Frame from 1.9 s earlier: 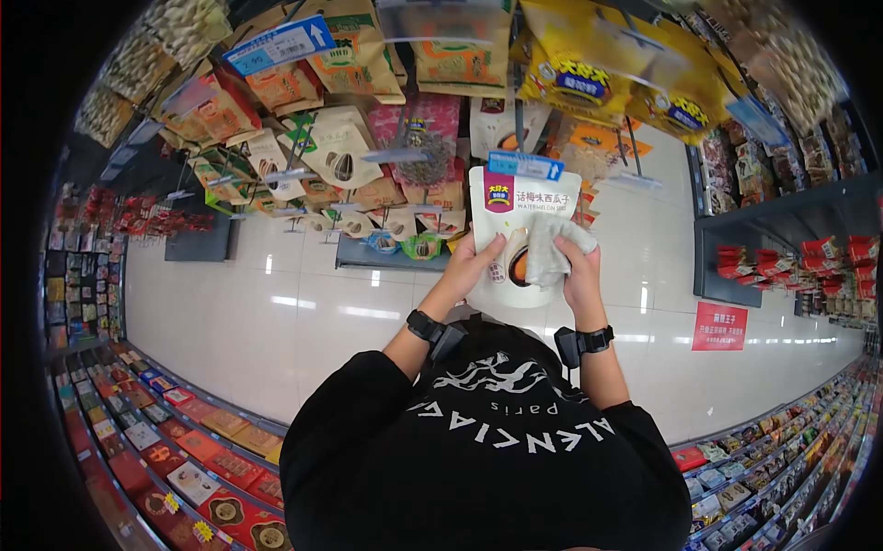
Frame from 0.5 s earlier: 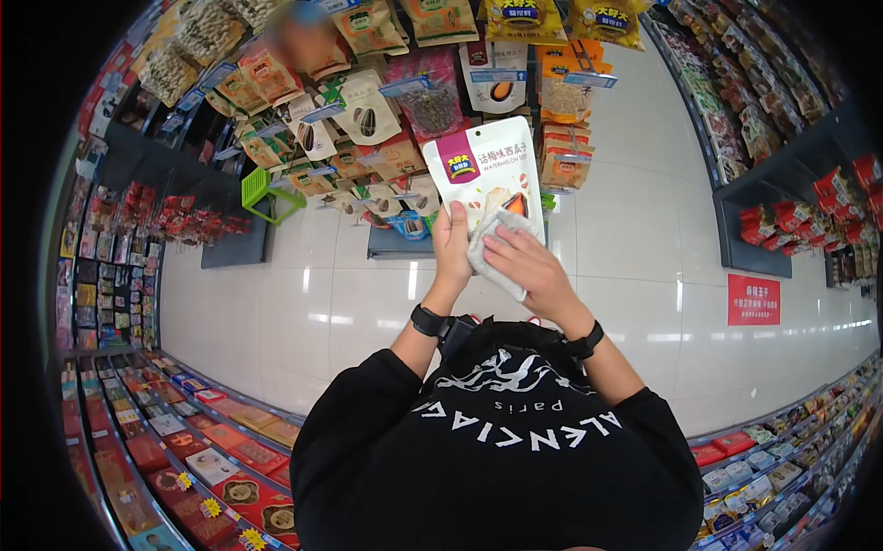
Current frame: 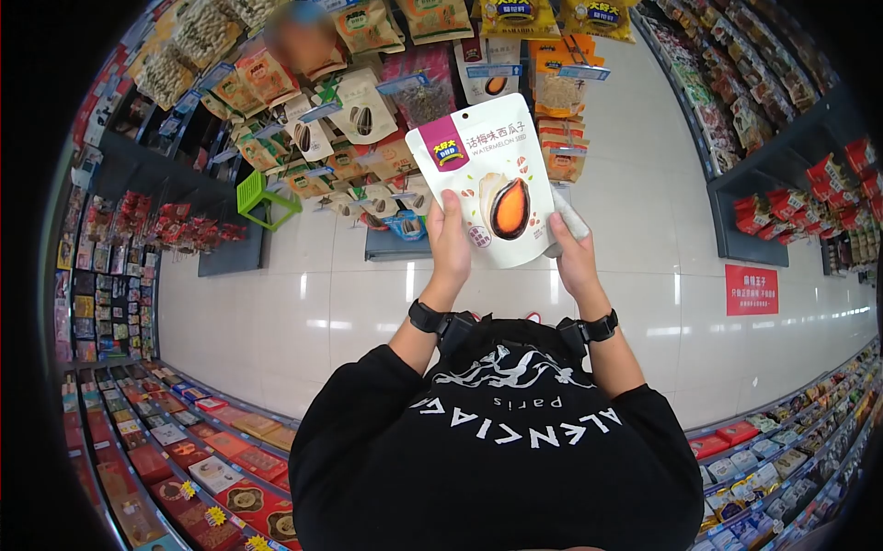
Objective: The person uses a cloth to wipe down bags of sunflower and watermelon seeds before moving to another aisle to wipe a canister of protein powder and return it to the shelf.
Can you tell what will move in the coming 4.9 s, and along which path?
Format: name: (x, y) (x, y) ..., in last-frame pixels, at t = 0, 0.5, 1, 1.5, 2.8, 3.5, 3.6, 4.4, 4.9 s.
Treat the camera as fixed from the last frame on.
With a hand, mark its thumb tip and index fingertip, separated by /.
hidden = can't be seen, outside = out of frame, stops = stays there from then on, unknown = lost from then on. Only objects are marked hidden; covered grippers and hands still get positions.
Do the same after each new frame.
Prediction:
white watermelon seed bag: (488, 182) (479, 173) (456, 195) (470, 207) (377, 202) (373, 215) (377, 214) (411, 189) (518, 171)
pale grey cloth: (567, 223) (527, 234) (516, 221) (505, 203) (440, 231) (468, 218) (464, 234) (525, 246) (564, 245)
left hand: (446, 191)/(459, 176) (517, 225)/(468, 170) (418, 205)/(475, 180) (444, 227)/(490, 208) (350, 207)/(397, 168) (345, 227)/(379, 176) (357, 227)/(388, 174) (429, 202)/(426, 157) (556, 209)/(484, 158)
right hand: (551, 215)/(545, 196) (516, 239)/(526, 211) (510, 234)/(510, 202) (506, 224)/(501, 183) (455, 256)/(432, 228) (473, 224)/(476, 190) (456, 250)/(458, 214) (523, 248)/(515, 228) (552, 246)/(551, 219)

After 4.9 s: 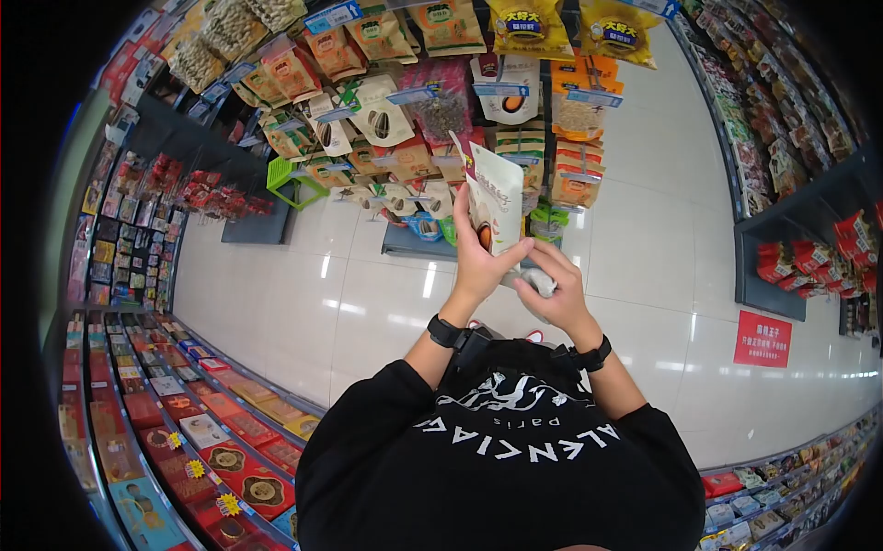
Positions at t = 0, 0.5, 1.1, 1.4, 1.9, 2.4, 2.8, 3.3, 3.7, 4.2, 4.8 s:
white watermelon seed bag: (493, 201) (504, 194) (505, 147) (508, 133) (506, 129) (506, 128) (508, 129) (511, 117) (511, 96) stops
pale grey cloth: (534, 280) (550, 253) (533, 192) (530, 171) (529, 165) (526, 165) (527, 164) (532, 153) (532, 141) (590, 143) (623, 170)
orange pumpkin seed bag: (581, 99) (581, 99) (581, 99) (581, 99) (581, 99) (581, 99) (581, 99) (581, 99) (581, 99) (582, 108) (582, 148)
left hand: (529, 243)/(467, 183) (469, 183)/(478, 180) (471, 127)/(479, 136) (473, 111)/(478, 121) (470, 105)/(479, 115) (470, 105)/(476, 119) (471, 102)/(474, 119) (479, 98)/(478, 98) (490, 119)/(484, 105) (559, 127)/(548, 102) (592, 175)/(588, 161)
right hand: (522, 279)/(525, 252) (537, 228)/(540, 229) (524, 167)/(528, 172) (526, 150)/(530, 151) (524, 143)/(528, 146) (523, 143)/(528, 145) (524, 143)/(529, 146) (531, 130)/(537, 134) (535, 118)/(540, 119) (602, 116)/(615, 111) (613, 142)/(609, 147)

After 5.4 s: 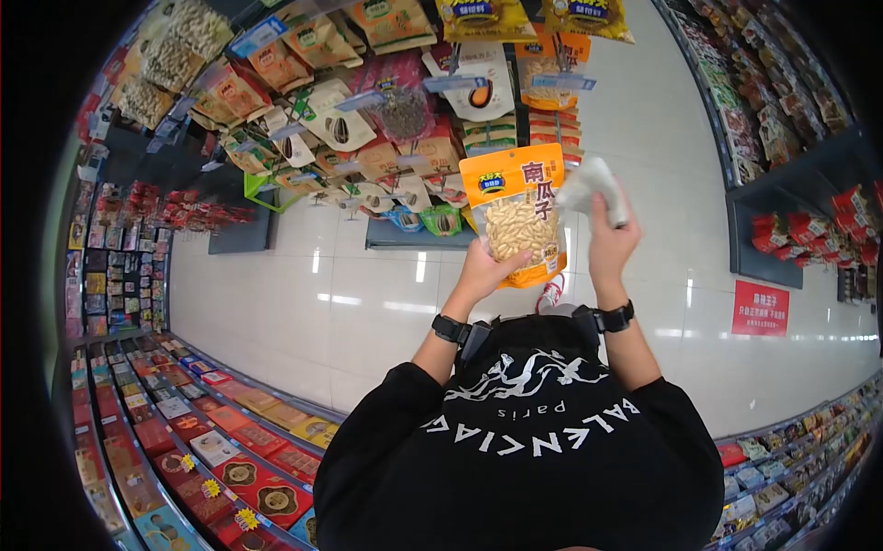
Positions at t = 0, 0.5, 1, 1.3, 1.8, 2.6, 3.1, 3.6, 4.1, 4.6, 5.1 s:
pale grey cloth: (592, 189) (509, 274) (502, 267) (579, 240) (564, 249) (551, 255) (594, 270) (626, 249) (595, 189) (557, 138) (539, 132)
orange pumpkin seed bag: (517, 215) (521, 274) (536, 260) (540, 270) (523, 236) (491, 232) (533, 229) (599, 207) (568, 169) (525, 164) (534, 160)
left hand: (529, 255)/(525, 233) (515, 316)/(514, 294) (523, 305)/(519, 277) (535, 303)/(528, 277) (508, 264)/(523, 262) (466, 264)/(480, 242) (505, 257)/(519, 243) (566, 213)/(571, 214) (556, 156)/(544, 148) (523, 151)/(538, 152) (507, 138)/(541, 132)
right hand: (594, 198)/(605, 179) (513, 293)/(498, 267) (503, 298)/(489, 275) (565, 256)/(564, 227) (557, 274)/(550, 239) (557, 281)/(551, 245) (590, 263)/(588, 251) (605, 230)/(599, 220) (581, 194)/(588, 182) (558, 141)/(556, 132) (542, 146)/(536, 117)

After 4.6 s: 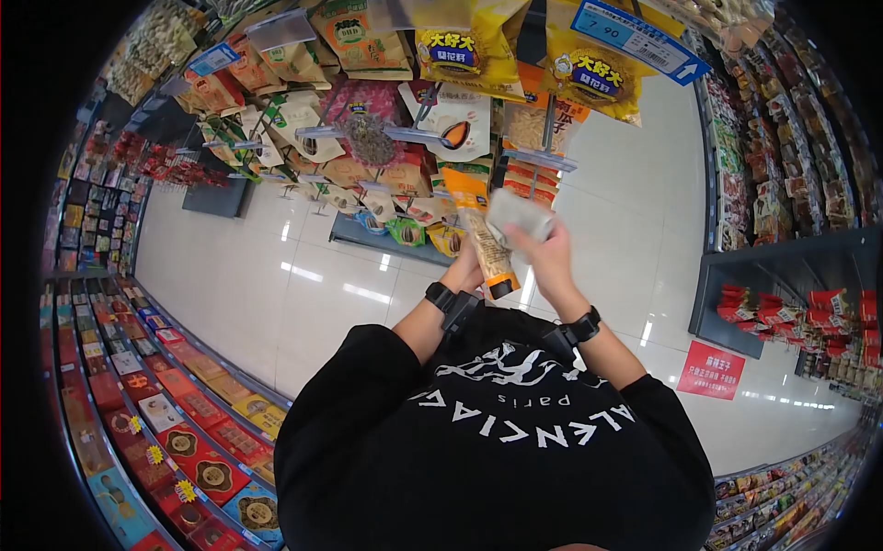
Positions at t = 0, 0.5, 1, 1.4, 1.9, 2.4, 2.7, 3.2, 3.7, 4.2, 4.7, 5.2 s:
pale grey cloth: (517, 219) (499, 208) (502, 237) (514, 265) (555, 283) (504, 286) (553, 261) (563, 254) (560, 238) (558, 232) (553, 219) (584, 154)
orange pumpkin seed bag: (480, 231) (488, 235) (468, 244) (459, 241) (499, 255) (475, 245) (498, 245) (530, 215) (536, 202) (542, 186) (541, 164) (535, 136)
left hand: (482, 216)/(500, 218) (464, 206)/(506, 201) (424, 222)/(464, 208) (409, 233)/(443, 212) (463, 227)/(470, 212) (477, 249)/(492, 239) (479, 236)/(492, 230) (513, 198)/(499, 176) (523, 170)/(508, 137) (521, 173)/(508, 144) stops
right hand: (516, 224)/(518, 211) (499, 224)/(500, 190) (511, 259)/(493, 225) (520, 276)/(512, 252) (524, 292)/(525, 259) (504, 296)/(501, 270) (563, 252)/(562, 237) (560, 223)/(559, 224) (562, 205)/(563, 204) (565, 201)/(566, 193) (565, 186)/(566, 179) (569, 139)/(569, 142)

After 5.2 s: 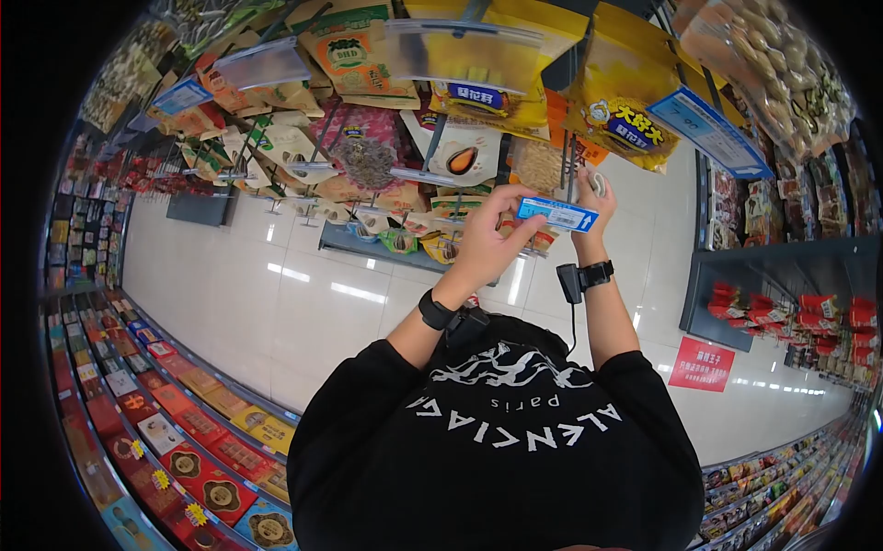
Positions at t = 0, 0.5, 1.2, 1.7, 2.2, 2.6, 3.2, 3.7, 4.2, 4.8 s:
pale grey cloth: (596, 185) (590, 266) (431, 494) (491, 462) (545, 379) (423, 375) (301, 368) (281, 376) (228, 417) outside
left hand: (541, 221)/(531, 191) (539, 260)/(529, 254) (559, 384)/(562, 376) (578, 392)/(581, 381) (452, 388)/(450, 380) (363, 443)/(360, 434) (279, 478)/(281, 469) (245, 468)/(242, 458) (291, 534)/(291, 534) outside
right hand: (582, 169)/(580, 170) (605, 235)/(602, 240) (423, 504)/(408, 495) (487, 462)/(473, 460) (540, 358)/(544, 356) (400, 355)/(406, 352) (316, 382)/(324, 374) (254, 369)/(261, 362) (217, 419)/(216, 411) outside

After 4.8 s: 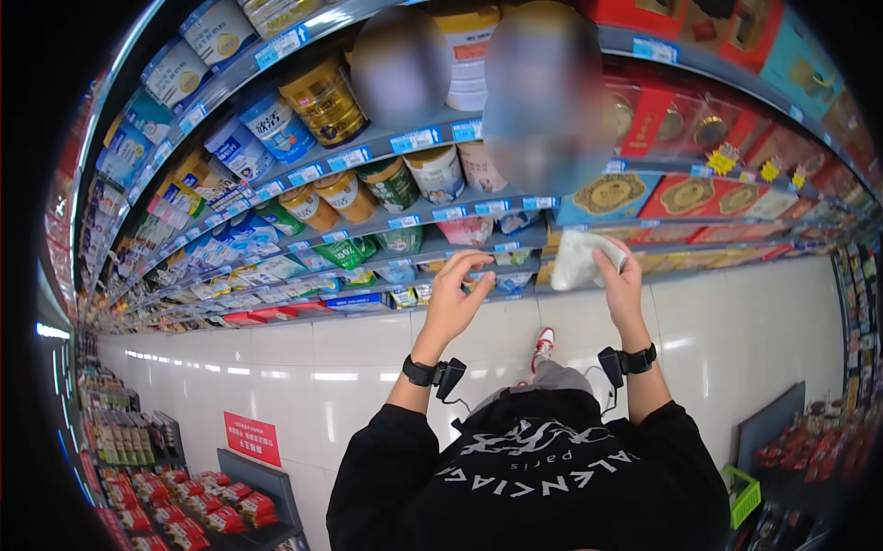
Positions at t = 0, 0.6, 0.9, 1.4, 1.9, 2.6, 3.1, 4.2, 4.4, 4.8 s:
pale grey cloth: (581, 259) (569, 81) (553, 71) (563, 76) (568, 78) (579, 119) (583, 112) (557, 184) (572, 207) (604, 260)
white protein powder canister with yellow lid: hidden (543, 41) (542, 43) (539, 32) (543, 43) (529, 74) (479, 106) (472, 173) (475, 175) (545, 192)
left hand: (491, 277)/(491, 261) (536, 78)/(508, 58) (534, 80)/(511, 64) (538, 86)/(508, 59) (552, 94)/(506, 58) (529, 95)/(503, 57) (468, 132)/(479, 113) (436, 192)/(460, 166) (436, 199)/(461, 165) (586, 258)/(546, 204)
right hand: (598, 251)/(597, 239) (583, 60)/(579, 50) (562, 49)/(556, 48) (573, 59)/(567, 56) (577, 61)/(572, 62) (574, 106)/(568, 105) (605, 92)/(598, 83) (544, 184)/(533, 176) (551, 198)/(534, 196) (612, 230)/(582, 222)

